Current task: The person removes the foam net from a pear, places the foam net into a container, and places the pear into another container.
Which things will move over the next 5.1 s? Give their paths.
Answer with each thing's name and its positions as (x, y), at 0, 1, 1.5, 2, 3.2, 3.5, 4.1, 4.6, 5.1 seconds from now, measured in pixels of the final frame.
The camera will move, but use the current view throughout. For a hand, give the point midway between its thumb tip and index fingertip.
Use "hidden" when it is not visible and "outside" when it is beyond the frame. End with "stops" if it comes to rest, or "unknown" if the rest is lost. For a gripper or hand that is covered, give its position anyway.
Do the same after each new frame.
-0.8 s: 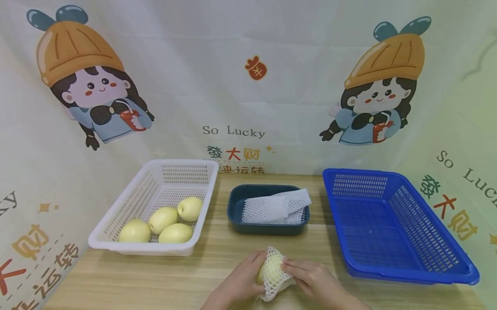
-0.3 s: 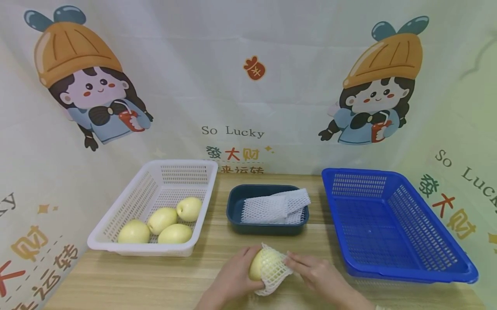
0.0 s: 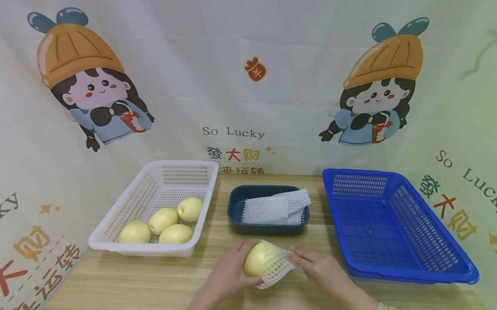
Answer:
yellow pear: (259, 260) (207, 227) (172, 200) (156, 188) (146, 205) (147, 206) (150, 208) stops
white foam net: (276, 263) (276, 226) (269, 203) (265, 179) (253, 188) (250, 193) (249, 192) (256, 201) (262, 203)
left hand: (255, 252) (204, 221) (170, 196) (156, 185) (148, 200) stops
right hand: (285, 251) (284, 216) (278, 195) (273, 176) (255, 182) (252, 187) (252, 186) (256, 202) (255, 213)

